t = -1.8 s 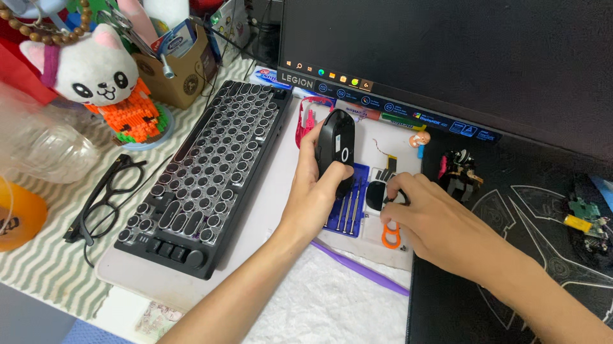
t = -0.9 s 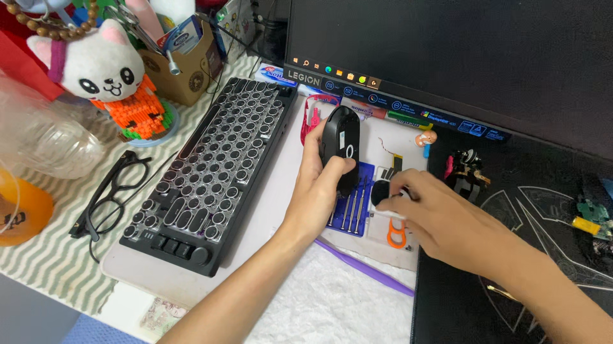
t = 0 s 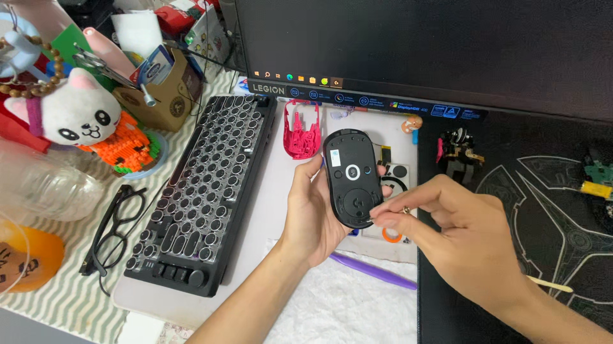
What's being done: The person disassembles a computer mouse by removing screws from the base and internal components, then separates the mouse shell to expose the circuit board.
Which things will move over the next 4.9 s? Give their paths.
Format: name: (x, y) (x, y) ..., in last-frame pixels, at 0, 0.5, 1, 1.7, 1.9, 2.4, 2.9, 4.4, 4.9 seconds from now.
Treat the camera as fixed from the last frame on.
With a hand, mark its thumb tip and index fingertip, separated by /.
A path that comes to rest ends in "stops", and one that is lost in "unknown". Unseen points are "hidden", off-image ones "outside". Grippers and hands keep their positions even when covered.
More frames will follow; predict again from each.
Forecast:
black mouse base with green circuit board: (352, 178) (352, 177) (352, 178) (350, 176) (354, 177) (375, 174) (369, 172) (354, 162) (348, 161)
small silver precision screwdriver: (391, 215) (389, 216) (380, 219) (375, 212) (380, 216) (390, 212) (393, 207) hidden (402, 210)
left hand: (324, 156)/(369, 152) (323, 157)/(366, 151) (327, 158)/(365, 160) (328, 161)/(350, 161) (332, 163)/(353, 162) (363, 174)/(365, 142) (355, 168)/(360, 141) (341, 165)/(337, 133) (333, 161)/(330, 133)
right hand: (384, 218)/(388, 211) (383, 218)/(388, 214) (387, 225)/(386, 218) (390, 226)/(369, 207) (386, 223)/(369, 213) (396, 215)/(386, 210) (396, 209)/(384, 205) (389, 217)/(369, 216) (390, 211)/(364, 192)

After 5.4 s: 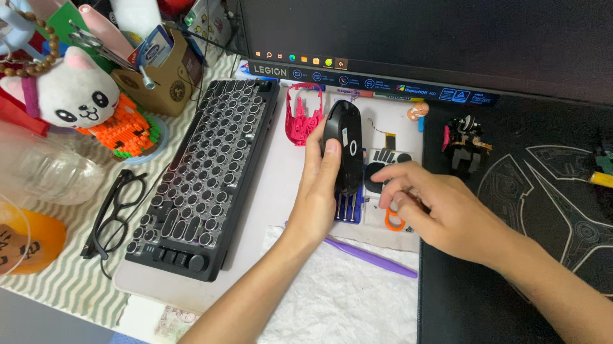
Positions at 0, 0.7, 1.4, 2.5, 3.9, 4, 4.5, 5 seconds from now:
black mouse base with green circuit board: (348, 147) (347, 147) (345, 148) (350, 164) (483, 196) (483, 195) (473, 207) (470, 209)
small silver precision screwdriver: (410, 197) (395, 193) (384, 195) (388, 194) (586, 214) (583, 217) (581, 277) (588, 280)
left hand: (330, 144)/(333, 119) (328, 141)/(337, 122) (325, 141)/(336, 122) (336, 145)/(350, 147) (487, 251)/(490, 169) (487, 246)/(502, 169) (481, 255)/(480, 191) (475, 259)/(476, 181)
right hand: (398, 200)/(376, 178) (394, 191)/(378, 175) (391, 193)/(376, 175) (390, 191)/(377, 173) (586, 219)/(537, 219) (585, 221)/(533, 229) (569, 268)/(562, 265) (605, 280)/(553, 270)

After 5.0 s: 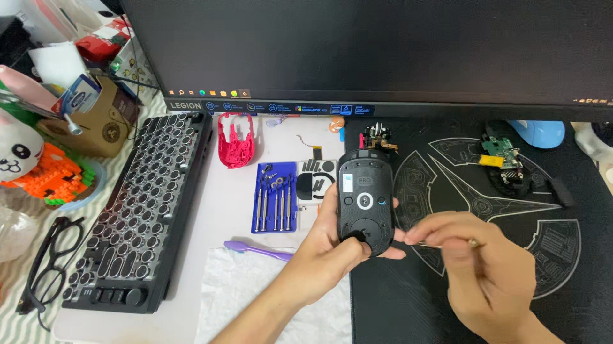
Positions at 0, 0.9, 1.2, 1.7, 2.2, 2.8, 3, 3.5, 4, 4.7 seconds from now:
black mouse base with green circuit board: (364, 203) (367, 218) (370, 215) (365, 213) (364, 215) (361, 211) (360, 208) (357, 210) (360, 205) (362, 212)
black mouse top shell with blue inserts: hidden (393, 213) hidden hidden hidden hidden hidden (386, 198) (388, 196) (398, 213)
small silver precision screwdriver: (443, 245) (446, 237) (462, 230) (537, 227) (466, 234) (457, 233) (440, 242) (412, 262) (419, 257) (451, 249)
left hand: (372, 244)/(367, 178) (381, 252)/(378, 199) (388, 248)/(364, 172) (391, 244)/(362, 181) (388, 243)/(366, 188) (388, 238)/(360, 183) (385, 235)/(358, 179) (350, 227)/(353, 179) (368, 241)/(359, 181) (398, 249)/(386, 204)
right hand: (448, 242)/(424, 242) (409, 237)/(406, 207) (421, 231)/(418, 198) (545, 223)/(474, 227) (449, 226)/(429, 218) (441, 226)/(417, 217) (433, 236)/(414, 223) (410, 248)/(397, 240) (412, 255)/(390, 247) (433, 247)/(406, 242)

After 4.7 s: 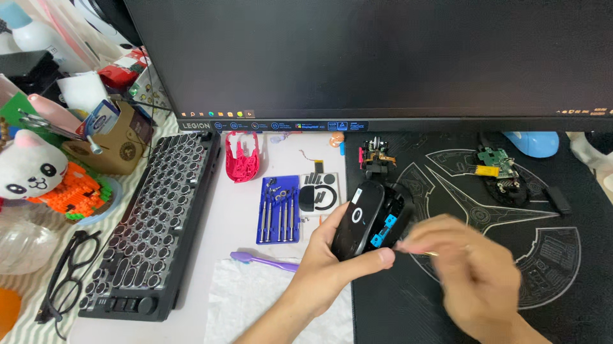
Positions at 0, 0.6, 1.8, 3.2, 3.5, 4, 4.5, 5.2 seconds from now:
black mouse base with green circuit board: (358, 220) (360, 222) (354, 238) (352, 249) stops
black mouse top shell with blue inserts: (392, 220) (395, 221) (420, 223) (401, 243) stops
small silver precision screwdriver: (441, 252) hidden (453, 207) (439, 214) (418, 222) (411, 222) (398, 222) (398, 222)
left hand: (392, 254)/(382, 212) (381, 244)/(381, 208) (352, 226)/(335, 182) (323, 202)/(386, 197) stops
right hand: (423, 251)/(399, 247) (399, 239)/(399, 187) (394, 246)/(457, 217) (453, 212)/(464, 206) (415, 229)/(417, 219) (417, 219)/(417, 217) (413, 225)/(401, 222) (414, 223)/(404, 222)

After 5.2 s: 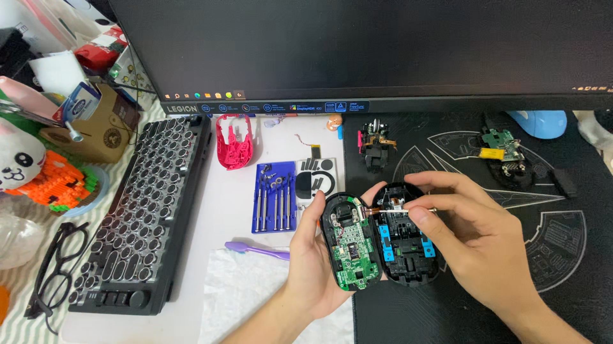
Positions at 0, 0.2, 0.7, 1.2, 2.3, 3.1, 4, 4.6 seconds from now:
black mouse base with green circuit board: (351, 242) (353, 242) (351, 242) (350, 243) (390, 207) (359, 208) (322, 184) (345, 178)
small silver precision screwdriver: (400, 210) (404, 211) (406, 207) (412, 202) (434, 183) hidden hidden (436, 188)
small yellow-edged battery with wire lead: (315, 152) (315, 152) (315, 152) (315, 152) (315, 152) hidden hidden (441, 242)
left hand: (321, 191)/(388, 184) (323, 191)/(388, 185) (320, 191)/(384, 182) (320, 190)/(386, 182) (347, 201)/(365, 198) (372, 265)/(376, 184) (297, 206)/(329, 152) (357, 214)/(350, 159)
right hand: (417, 211)/(406, 210) (422, 213)/(409, 211) (419, 210)/(408, 208) (425, 203)/(416, 200) (439, 189)/(439, 186) (301, 148)/(303, 148) (341, 161)/(324, 144) (433, 211)/(415, 207)

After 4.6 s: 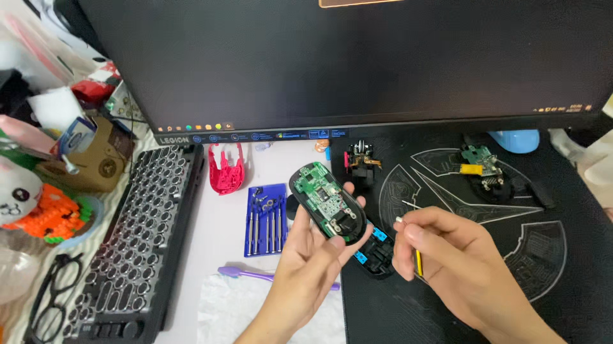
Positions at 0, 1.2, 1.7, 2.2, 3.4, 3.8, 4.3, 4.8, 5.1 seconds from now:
black mouse base with green circuit board: (329, 203) (320, 249) (324, 265) (331, 265) (329, 227) (329, 227) (329, 231) (323, 236) (316, 248)
small yellow-edged battery with wire lead: (418, 262) (409, 261) (406, 262) (409, 262) (422, 248) (413, 262) (402, 278) (407, 273) (410, 269)
left hand: (341, 238)/(332, 184) (357, 261)/(328, 220) (364, 264)/(336, 242) (367, 262)/(340, 239) (346, 246)/(345, 203) (341, 244)/(349, 210) (348, 248)/(341, 206) (355, 257)/(338, 204) (349, 261)/(331, 218)
right hand: (412, 231)/(396, 227) (385, 263)/(377, 263) (384, 264)/(377, 262) (386, 262)/(381, 262) (394, 244)/(386, 235) (392, 241)/(383, 249) (391, 247)/(395, 269) (393, 245)/(383, 235) (379, 260)/(374, 252)

